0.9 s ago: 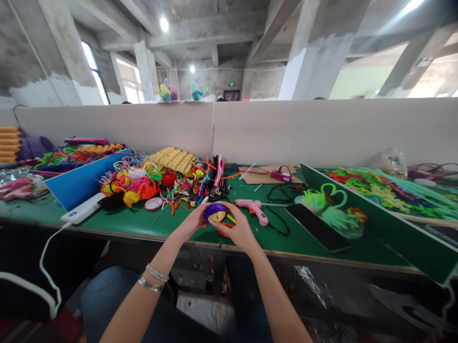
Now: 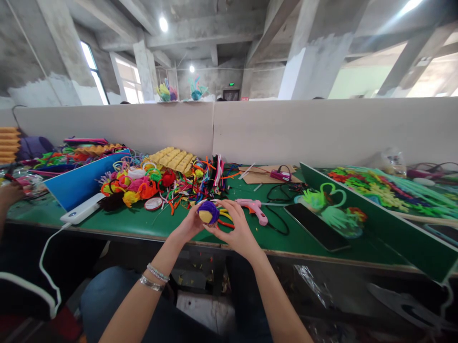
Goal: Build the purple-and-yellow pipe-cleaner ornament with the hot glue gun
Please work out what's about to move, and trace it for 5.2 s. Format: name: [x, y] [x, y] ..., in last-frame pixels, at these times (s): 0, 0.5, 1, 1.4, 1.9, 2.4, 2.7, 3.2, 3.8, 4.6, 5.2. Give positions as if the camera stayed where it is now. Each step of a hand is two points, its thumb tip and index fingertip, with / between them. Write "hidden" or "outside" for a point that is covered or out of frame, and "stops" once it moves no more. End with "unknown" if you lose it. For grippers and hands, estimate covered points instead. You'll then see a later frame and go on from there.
purple-and-yellow pipe-cleaner ornament: [208, 213] [210, 211] [214, 209] [213, 209] [213, 207] [212, 205] [217, 204] [218, 201] [213, 202] [209, 202] [207, 205]
left hand: [202, 201]/[210, 203] [204, 201]/[211, 200] [212, 213]/[214, 201] [210, 218]/[214, 200] [215, 221]/[212, 197] [215, 219]/[210, 196] [216, 220]/[212, 194] [214, 215]/[211, 196] [213, 209]/[210, 198] stops
right hand: [210, 227]/[215, 202] [211, 222]/[214, 200] [215, 219]/[217, 200] [215, 220]/[217, 200] [221, 216]/[215, 204] [220, 215]/[219, 201] [224, 213]/[220, 202] [220, 209]/[222, 200] [218, 209]/[215, 201] [250, 211]/[262, 205] [253, 208]/[261, 210]

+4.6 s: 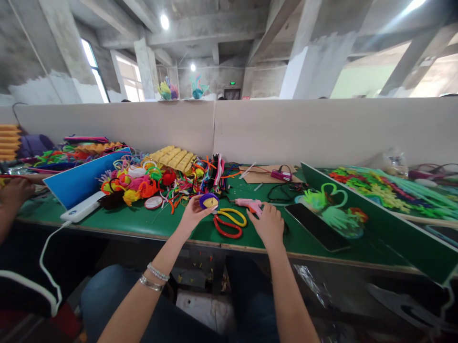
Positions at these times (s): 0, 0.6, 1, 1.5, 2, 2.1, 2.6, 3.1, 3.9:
pink hot glue gun: [253, 205] [255, 201] [269, 188] [238, 195] [234, 197] [233, 197] [233, 197] [234, 197] [236, 196]
left hand: [213, 209]/[204, 198] [212, 209]/[201, 202] [213, 209]/[206, 203] stops
right hand: [251, 210]/[262, 205] [253, 208]/[261, 209] [260, 199]/[266, 198] [232, 206]/[244, 200] [234, 207]/[241, 200] [234, 207]/[240, 200] [235, 207]/[240, 200] [237, 207]/[241, 200] [240, 207]/[243, 198]

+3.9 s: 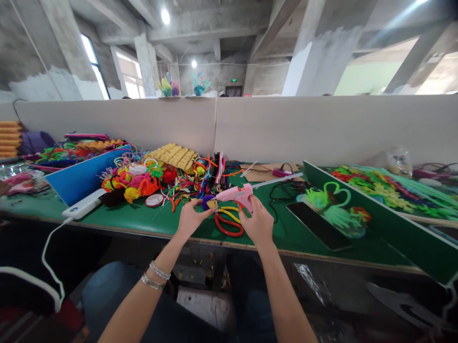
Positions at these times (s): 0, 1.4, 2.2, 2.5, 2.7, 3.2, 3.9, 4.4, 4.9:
right hand: [242, 206]/[245, 197] [248, 205]/[251, 196] [241, 203]/[251, 198] [241, 202]/[249, 197] [242, 202]/[249, 196] [245, 203]/[250, 195] [246, 204]/[250, 196] [249, 204]/[252, 195] [251, 204]/[254, 195]

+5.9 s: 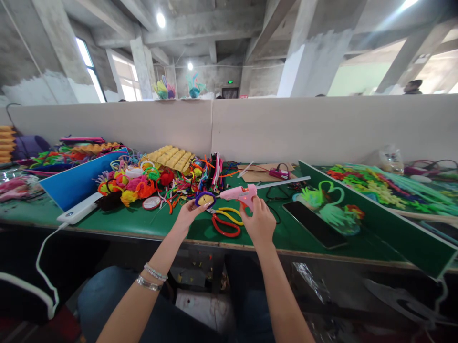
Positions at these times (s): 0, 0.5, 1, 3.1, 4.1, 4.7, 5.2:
purple-and-yellow pipe-cleaner ornament: [205, 200] [184, 187] [181, 186] [206, 182] [209, 182] [210, 183] [204, 182]
pink hot glue gun: [243, 194] [257, 200] [248, 206] [261, 210] stops
left hand: [209, 207]/[205, 199] [186, 189]/[185, 186] [182, 188]/[181, 185] [205, 181]/[206, 181] [208, 181]/[209, 182] [209, 181]/[211, 182] [201, 181]/[206, 180]
right hand: [243, 204]/[250, 198] [254, 208]/[264, 207] [252, 200]/[257, 200] unknown

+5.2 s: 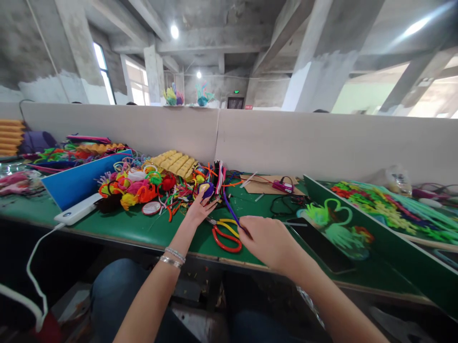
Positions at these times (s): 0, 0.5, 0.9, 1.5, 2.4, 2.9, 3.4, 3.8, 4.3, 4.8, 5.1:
purple-and-yellow pipe-cleaner ornament: [207, 191] [194, 175] [216, 212] [226, 237] [214, 212] [219, 214] stops
purple pipe cleaner: [233, 213] [213, 221] [178, 262] [251, 237] [269, 252] [276, 254] stops
left hand: [204, 190]/[209, 189] [187, 174]/[199, 173] [213, 215]/[216, 210] [220, 244]/[227, 231] [217, 221]/[209, 198] [219, 225]/[215, 202] [220, 225]/[217, 204] [220, 227]/[221, 210] [220, 228]/[221, 219] [219, 227]/[221, 217] [218, 226]/[217, 214]
right hand: [241, 228]/[244, 235] [230, 250]/[234, 261] [231, 209]/[220, 205] [256, 208]/[254, 218] [236, 220]/[235, 227] [231, 222]/[230, 223] [232, 221]/[230, 223] [231, 221]/[231, 225] [233, 221]/[233, 225] [233, 221]/[233, 226] [230, 224]/[232, 224]

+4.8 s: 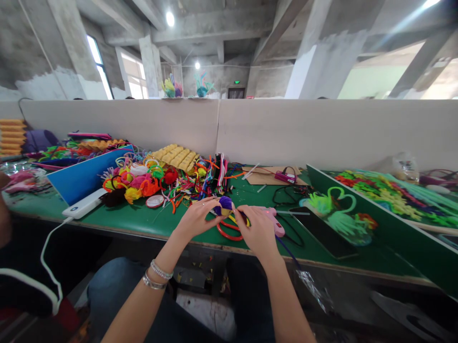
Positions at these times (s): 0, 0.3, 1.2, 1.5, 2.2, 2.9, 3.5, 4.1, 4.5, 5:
purple pipe cleaner: [278, 239] [279, 240] [244, 215] [248, 217] [252, 216] [249, 215] [244, 214] [237, 210] stops
left hand: [222, 216]/[223, 207] [221, 215]/[220, 204] [223, 217]/[221, 208] [225, 219]/[224, 211] [225, 218]/[218, 202] [227, 219]/[216, 203] [228, 218]/[214, 201] [224, 212]/[208, 197] [223, 212]/[208, 197] [221, 207]/[206, 195]
right hand: [236, 210]/[235, 215] [232, 212]/[235, 213] [236, 214]/[235, 217] [238, 215]/[239, 222] [242, 212]/[245, 223] [241, 213]/[245, 225] [242, 213]/[247, 227] [239, 211]/[245, 228] stops

